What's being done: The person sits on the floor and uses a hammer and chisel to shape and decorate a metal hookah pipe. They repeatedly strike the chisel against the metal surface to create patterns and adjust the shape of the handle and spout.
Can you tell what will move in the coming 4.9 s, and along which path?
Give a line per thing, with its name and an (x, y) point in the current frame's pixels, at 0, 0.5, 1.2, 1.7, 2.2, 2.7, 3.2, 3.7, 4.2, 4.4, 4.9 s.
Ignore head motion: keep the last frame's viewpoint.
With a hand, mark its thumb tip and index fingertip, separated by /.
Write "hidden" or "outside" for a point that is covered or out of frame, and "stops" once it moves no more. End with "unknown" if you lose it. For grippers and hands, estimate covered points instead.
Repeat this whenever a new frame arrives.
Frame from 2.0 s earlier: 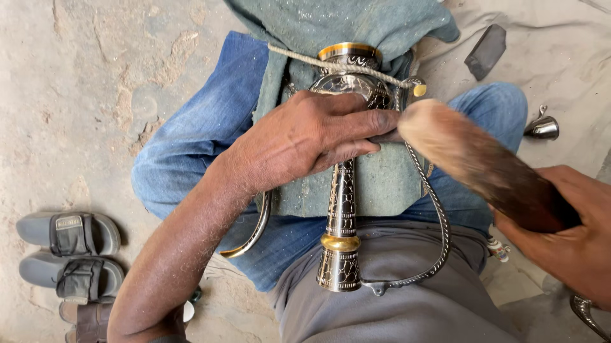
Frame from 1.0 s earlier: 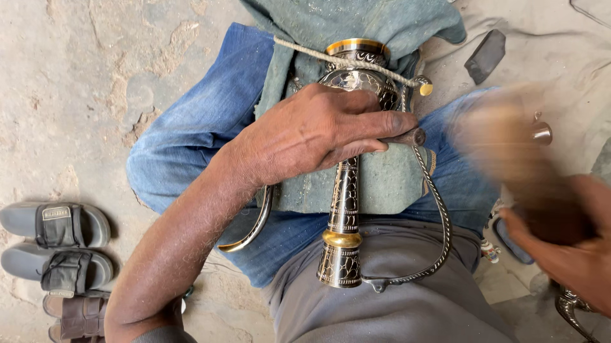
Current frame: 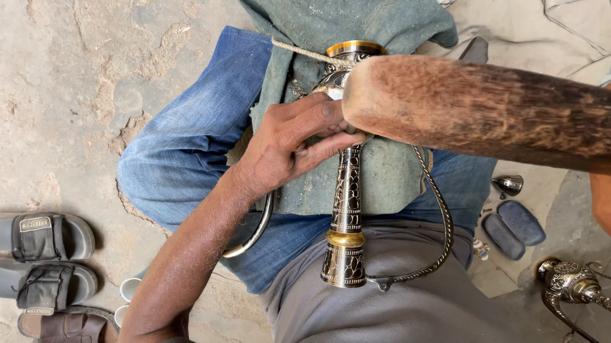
wooden mallet stick: (496, 110) (504, 116) (501, 122) (508, 116) (546, 113) (534, 121) (522, 128) (481, 173) (472, 184) (498, 181) (541, 184)
small metal chisel: (349, 129) (355, 125) (360, 127) (368, 126) (372, 124) (381, 126) (369, 133) (404, 138) (377, 142) (374, 139) (368, 134)
left hand: (355, 144)/(356, 114) (356, 147)/(357, 116) (361, 147)/(366, 119) (364, 146)/(371, 118) (365, 145)/(379, 112) (368, 143)/(386, 111) (368, 141)/(384, 113) (394, 152)/(410, 124) (359, 145)/(384, 128) (359, 145)/(382, 125) (353, 139)/(373, 118)
right hand: (569, 148)/(562, 134) (581, 176)/(560, 124) (585, 142)/(567, 113) (601, 152)/(584, 110) (606, 151)/(595, 115) (598, 156)/(598, 128) (584, 161)/(590, 138) (445, 198)/(452, 172) (411, 222)/(432, 198) (410, 215)/(433, 202) (421, 198)/(441, 185)

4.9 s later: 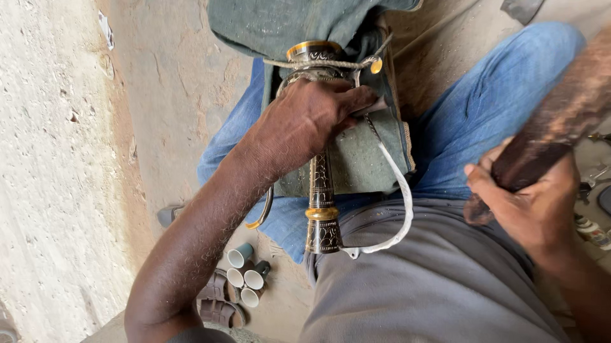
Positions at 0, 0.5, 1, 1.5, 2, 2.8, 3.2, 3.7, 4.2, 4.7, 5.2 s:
engraved metal vessel with handle and spout: (319, 157) (319, 157) (319, 157) (319, 157) (319, 157) (319, 157) (325, 142) (322, 140) (284, 116) (300, 131) (320, 104)
wooden mallet stick: (549, 129) (534, 106) (521, 115) (536, 82) (444, 112) (463, 126) (428, 141) stops
small metal chisel: (369, 109) (353, 117) (357, 114) (332, 108) (326, 118) (325, 237) (387, 243) (302, 244) (172, 247) hidden hidden
thin beige rope: (322, 63) (322, 63) (322, 63) (322, 63) (322, 63) (322, 63) (322, 63) (342, 24) (357, 62) outside outside
left hand: (353, 118)/(372, 91) (342, 133)/(362, 97) (340, 132)/(357, 100) (333, 127)/(338, 93) (335, 132)/(336, 107) (325, 236)/(334, 232) (377, 254)/(390, 244) (355, 238)/(372, 228) (212, 184)/(210, 172) (270, 227)/(267, 212) (350, 225)/(339, 217)
right hand: (460, 167)/(489, 147) (457, 191)/(477, 161) (473, 164)/(495, 164) (497, 143)/(520, 134) (543, 129)/(550, 102) (486, 162)/(499, 125) (410, 82)/(403, 25) outside (393, 105)/(383, 82) (339, 155)/(342, 111) (334, 150)/(335, 94)

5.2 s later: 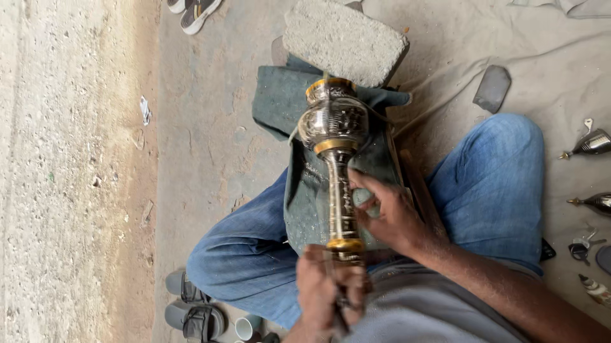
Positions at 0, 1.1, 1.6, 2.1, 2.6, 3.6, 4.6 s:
engraved metal vessel with handle and spout: (339, 176) (325, 173) stops
wooden mallet stick: (420, 195) (420, 195) (412, 202) (425, 197) (455, 99) (417, 89) (414, 62)
small metal chisel: hidden (244, 228) (272, 188) (307, 138) (315, 137) (322, 140) (325, 132)
left hand: (364, 279)/(355, 271) (275, 223)/(254, 202) (292, 191)/(305, 171) (317, 155)/(298, 126) (329, 156)/(317, 128) (335, 158)/(324, 126) (336, 154)/(322, 120)
right hand: (346, 213)/(346, 167) (439, 171)/(436, 151) (400, 219)/(398, 179) (422, 202)/(431, 166) (477, 182)/(489, 123) (501, 136)/(487, 85) (504, 126)/(483, 72)

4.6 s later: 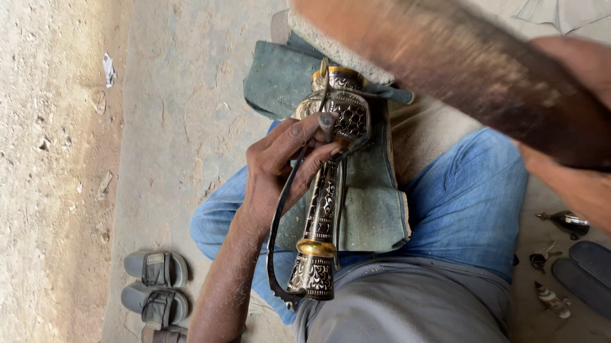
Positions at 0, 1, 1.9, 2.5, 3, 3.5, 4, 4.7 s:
wooden mallet stick: (482, 71) (480, 89) (560, 47) (548, 35) (589, 26) (515, 56) (511, 77) (480, 107)
small metal chisel: (327, 127) (333, 121) (329, 115) (331, 112) (334, 111) (334, 117) (328, 116) (340, 124)
left hand: (336, 151)/(326, 114) (338, 149)/(329, 108) (337, 147)/(323, 106) (337, 144)/(323, 100) (338, 143)/(326, 103) (336, 143)/(329, 107) (336, 146)/(327, 110) (341, 149)/(336, 105)
right hand: (505, 141)/(494, 85) (502, 127)/(491, 80) (504, 106)/(491, 68) (519, 90)/(515, 63) (523, 85)/(541, 75) (530, 97)/(536, 68) (530, 151)/(513, 93) (533, 150)/(503, 97)

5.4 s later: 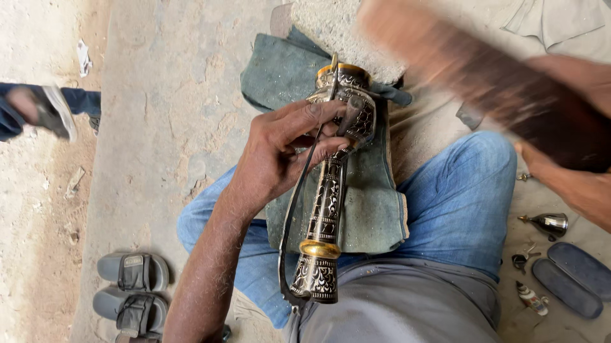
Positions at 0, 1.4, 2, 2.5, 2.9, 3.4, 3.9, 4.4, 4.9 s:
wooden mallet stick: (496, 86) (489, 107) (587, 72) (471, 123) (472, 119) (474, 122) (533, 56) (598, 129) (464, 207)
small metal chisel: (348, 116) (348, 126) (345, 130) (345, 135) (345, 133) (339, 135) (341, 117) (347, 110) (284, 136)
left hand: (343, 145)/(345, 101) (341, 154)/(340, 112) (340, 155)/(339, 119) (340, 154)/(341, 118) (340, 152)/(341, 117) (339, 150)/(339, 113) (340, 143)/(333, 101) (344, 141)/(338, 98) (287, 160)/(280, 114)
right hand: (524, 150)/(504, 110) (522, 153)/(507, 106) (523, 137)/(523, 108) (521, 150)/(531, 138) (517, 143)/(536, 142) (532, 152)/(545, 144) (525, 124)/(533, 97) (538, 101)/(544, 51) (448, 222)/(462, 176)

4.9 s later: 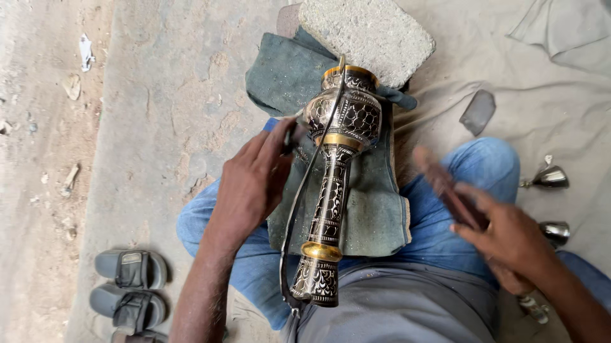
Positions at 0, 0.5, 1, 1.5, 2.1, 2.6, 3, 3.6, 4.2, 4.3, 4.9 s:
engraved metal vessel with handle and spout: (336, 174) (322, 169) (326, 197) (345, 211) stops
wooden mallet stick: (468, 214) (426, 220) (426, 220) (426, 220) (414, 220) (475, 208) (500, 182) (476, 196) (551, 179) (471, 204) (558, 175)
small metal chisel: (291, 136) (178, 204) (204, 260) (245, 242) (271, 210) (359, 184) (362, 187) (356, 190) (364, 185) (361, 188) (355, 186)
left hand: (293, 160)/(289, 114) (179, 231)/(198, 226) (211, 279)/(222, 261) (246, 255)/(258, 245) (305, 222)/(301, 216) (358, 200)/(363, 180) (359, 203)/(365, 177) (356, 203)/(364, 176) (358, 201)/(367, 173) (358, 202)/(368, 174) (356, 202)/(364, 178)
right hand: (450, 228)/(465, 183) (375, 261)/(366, 241) (390, 251)/(383, 218) (418, 281)/(411, 222) (389, 238)/(381, 189) (452, 247)/(451, 212) (456, 257)/(470, 233) (471, 246)/(472, 221) (473, 231)/(493, 235) (478, 241)/(487, 230) (476, 213)/(487, 191)

